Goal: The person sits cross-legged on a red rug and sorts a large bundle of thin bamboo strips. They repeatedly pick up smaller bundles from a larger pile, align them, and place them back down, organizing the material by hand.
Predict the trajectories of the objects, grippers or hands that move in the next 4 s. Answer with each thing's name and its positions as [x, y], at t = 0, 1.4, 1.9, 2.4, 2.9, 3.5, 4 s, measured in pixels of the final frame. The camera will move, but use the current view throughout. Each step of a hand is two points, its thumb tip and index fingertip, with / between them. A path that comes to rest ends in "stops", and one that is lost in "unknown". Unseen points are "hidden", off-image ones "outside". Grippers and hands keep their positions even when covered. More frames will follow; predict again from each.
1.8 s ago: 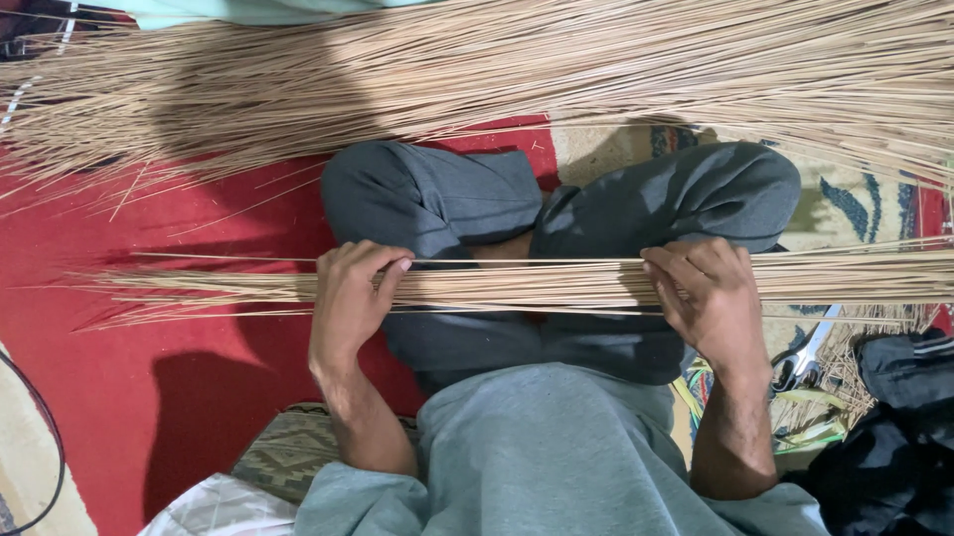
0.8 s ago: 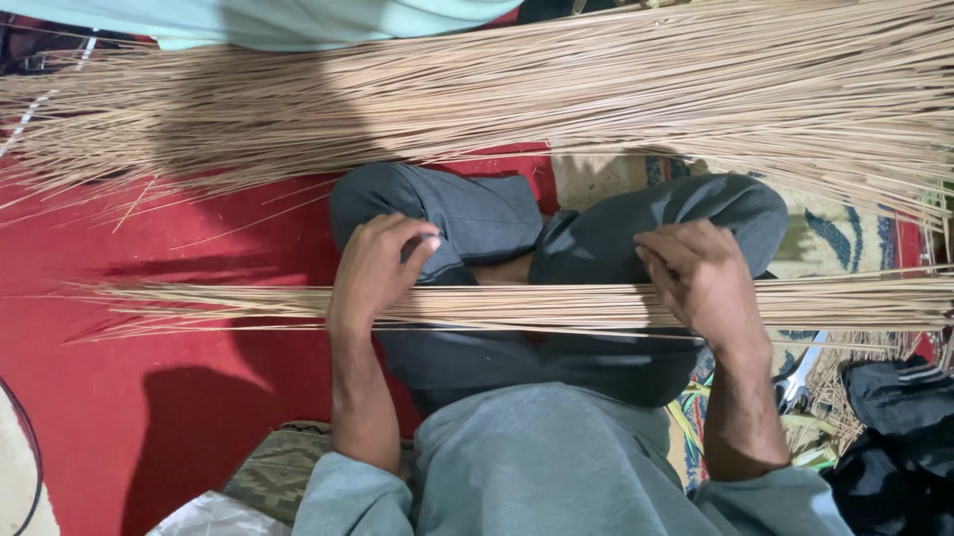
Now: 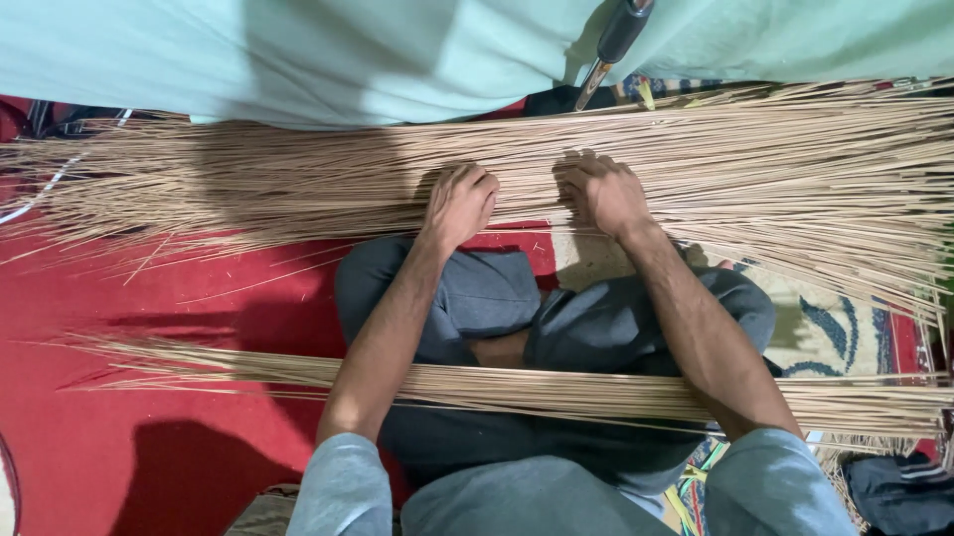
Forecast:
single thin bamboo strip: hidden hidden [583, 238] [589, 326] [579, 338] [572, 333] [573, 325]
left hand: [495, 195]/[493, 193] [492, 194]/[493, 194] [443, 248]/[463, 237] [431, 313]/[445, 305] [509, 335]/[508, 333] [539, 339]/[532, 326] [489, 327]/[475, 326]
right hand: [566, 195]/[570, 187] [561, 198]/[548, 190] [654, 243]/[633, 236] [577, 339]/[557, 324] [551, 345]/[534, 336] [571, 341]/[562, 332] [604, 334]/[598, 325]

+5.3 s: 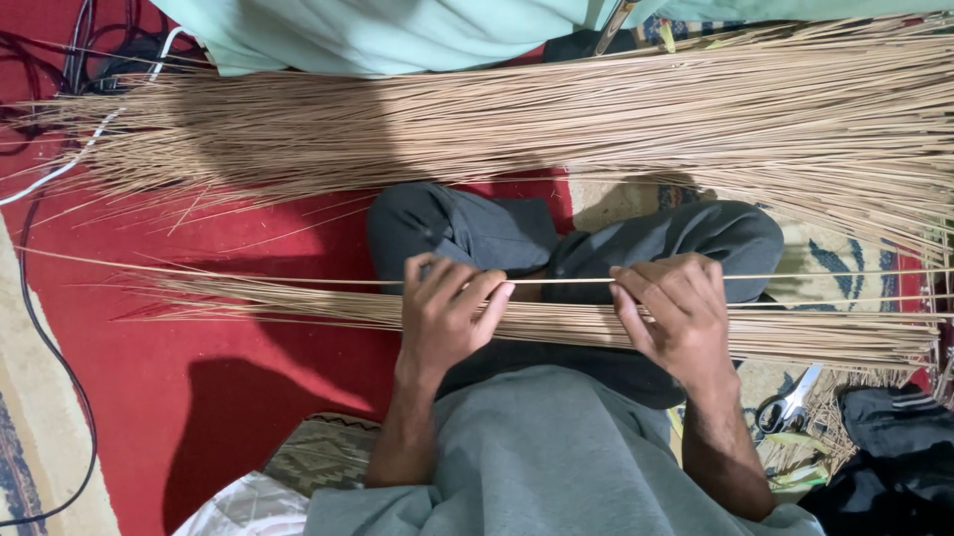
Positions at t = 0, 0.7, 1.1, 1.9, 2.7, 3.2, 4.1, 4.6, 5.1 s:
single thin bamboo strip: [484, 281] [436, 282] [412, 281] [354, 298] [343, 296] [310, 300] [339, 289] [348, 290] [352, 296]
left hand: [507, 285]/[501, 283] [528, 285]/[527, 282] [529, 293]/[524, 274] [546, 305]/[539, 293] [492, 297]/[482, 293] [537, 307]/[524, 300] [499, 300]/[484, 299] [549, 320]/[537, 316] [529, 314]/[525, 319]
right hand: [623, 285]/[618, 276] [597, 286]/[593, 276] [594, 288]/[592, 281] [576, 306]/[571, 301] [619, 298]/[615, 291] [573, 310]/[570, 304] [607, 309]/[616, 312] [562, 320]/[577, 329] [553, 322]/[557, 323]

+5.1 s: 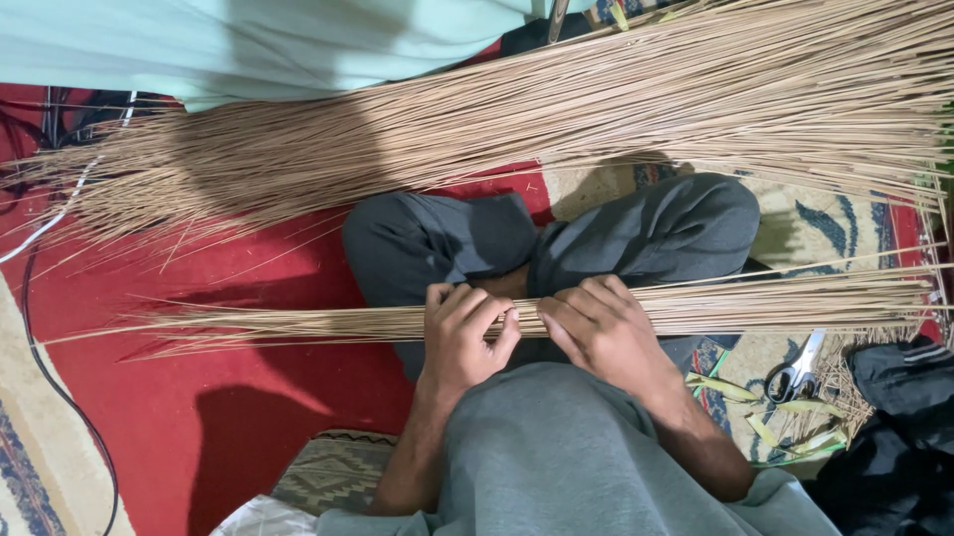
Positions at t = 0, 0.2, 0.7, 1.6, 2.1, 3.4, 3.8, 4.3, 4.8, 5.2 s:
small bundle of bamboo strips: [540, 317] [540, 317] [540, 317] [540, 317] [540, 317] [543, 300] [514, 296] [460, 311] [429, 321] [391, 320]
single thin bamboo strip: [335, 311] [343, 310] [378, 300] [473, 294] hidden hidden hidden hidden hidden hidden
left hand: [514, 310]/[512, 315] [498, 307]/[496, 311] [466, 306]/[469, 310] [329, 315]/[337, 308] [340, 311]/[351, 298] [513, 309]/[507, 300] [488, 298]/[480, 301] [514, 304]/[509, 290] [505, 302]/[503, 293] [491, 307]/[490, 288]
right hand: [537, 315]/[543, 315] [548, 306]/[560, 310] [534, 315]/[539, 309] [595, 295]/[596, 292] [589, 308]/[596, 289] [583, 310]/[579, 283] [623, 285]/[619, 263] [573, 294]/[572, 280] [569, 294]/[567, 279] [588, 285]/[601, 278]

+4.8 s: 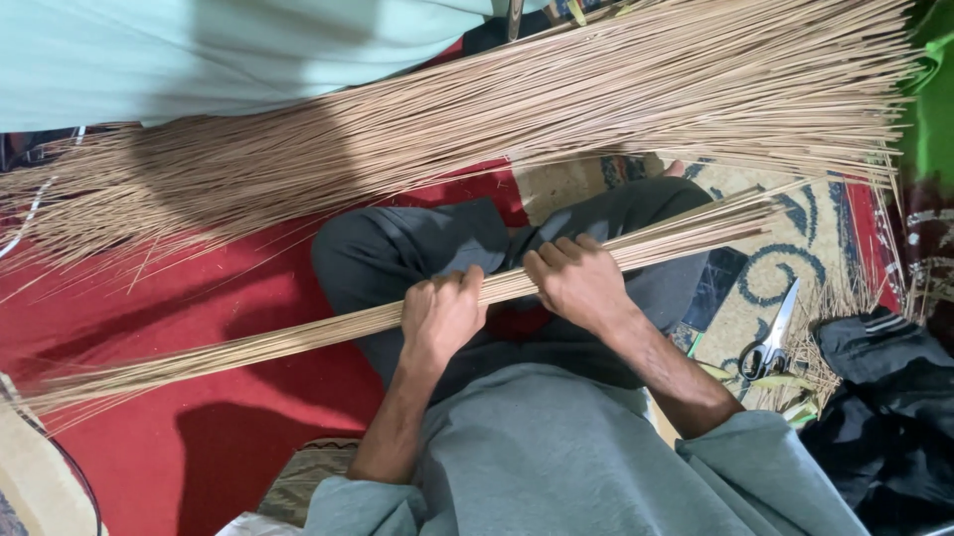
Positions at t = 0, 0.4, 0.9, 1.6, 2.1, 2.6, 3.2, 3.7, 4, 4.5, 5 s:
small bundle of bamboo strips: [391, 317] [350, 319] [296, 343] [279, 343] [288, 337] [279, 343] [319, 343] [405, 311] [443, 296] [501, 278] [548, 270]
left hand: [474, 294]/[471, 285] [459, 299]/[457, 281] [442, 300]/[444, 283] [432, 296]/[436, 304] [448, 297]/[448, 302] [481, 294]/[484, 309] [510, 287]/[515, 293] [450, 306]/[449, 298] [436, 272]/[422, 299] [466, 280]/[465, 275] [439, 273]/[422, 287]
right hand: [538, 281]/[535, 267] [556, 271]/[569, 264] [588, 275]/[608, 214] [704, 205]/[607, 198] [756, 202]/[651, 186] [696, 213]/[598, 227] [572, 322]/[561, 259] [619, 241]/[655, 272] [674, 226]/[706, 247] [617, 250]/[632, 252] [648, 259]/[646, 256]

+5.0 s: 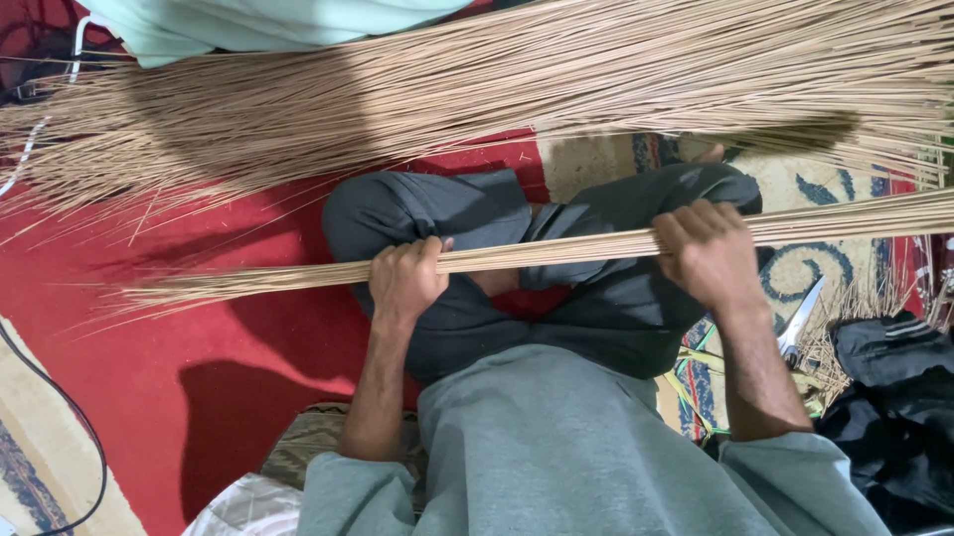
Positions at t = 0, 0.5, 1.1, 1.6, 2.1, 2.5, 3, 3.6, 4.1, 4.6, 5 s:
small bundle of bamboo strips: [566, 250] [567, 272] [557, 283] [554, 286] stops
single thin bamboo strip: hidden hidden hidden hidden hidden hidden hidden hidden [546, 178] [567, 206] [567, 242]
left hand: [450, 246]/[432, 259] [463, 276]/[454, 277] [475, 305]/[475, 277] [490, 317]/[491, 259] [503, 329]/[508, 258] [506, 316]/[502, 245] [430, 120]/[428, 108] [431, 117]/[428, 113] [354, 204]/[357, 190] [270, 246]/[283, 228] [279, 258]/[303, 246]
right hand: [670, 244]/[668, 241] [578, 283]/[569, 264] [565, 300]/[541, 255] [559, 311]/[533, 257] [528, 313]/[531, 237] [532, 246]/[534, 202] [573, 95]/[561, 84] [579, 81]/[577, 73] [720, 146]/[722, 147] [822, 182]/[808, 176] [608, 233]/[605, 214]

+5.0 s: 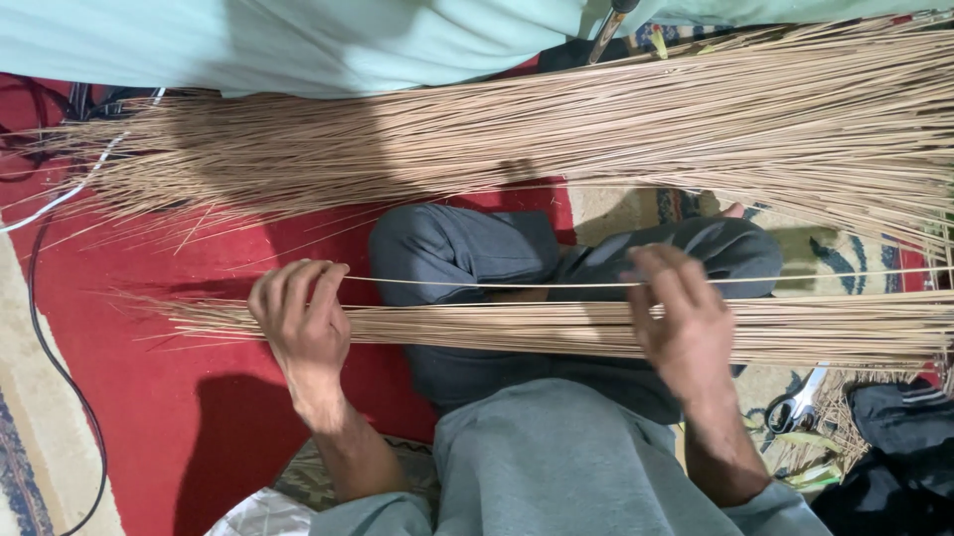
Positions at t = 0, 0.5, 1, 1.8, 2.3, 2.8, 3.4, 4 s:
single thin bamboo strip: [596, 284] [594, 295] [568, 283] [519, 280] [510, 291] stops
left hand: [323, 279]/[346, 269] [422, 296]/[427, 277] [365, 290]/[379, 283] [415, 288]/[421, 290] [476, 303]/[474, 284] [467, 295]/[464, 297] [536, 313]/[537, 297] [497, 303]/[492, 292]
right hand: [634, 280]/[632, 261] [514, 306]/[496, 295] [597, 286]/[590, 278] [632, 280]/[624, 273] [609, 292]/[603, 288] [631, 302]/[631, 290] [600, 310]/[595, 303] [645, 301]/[637, 302]

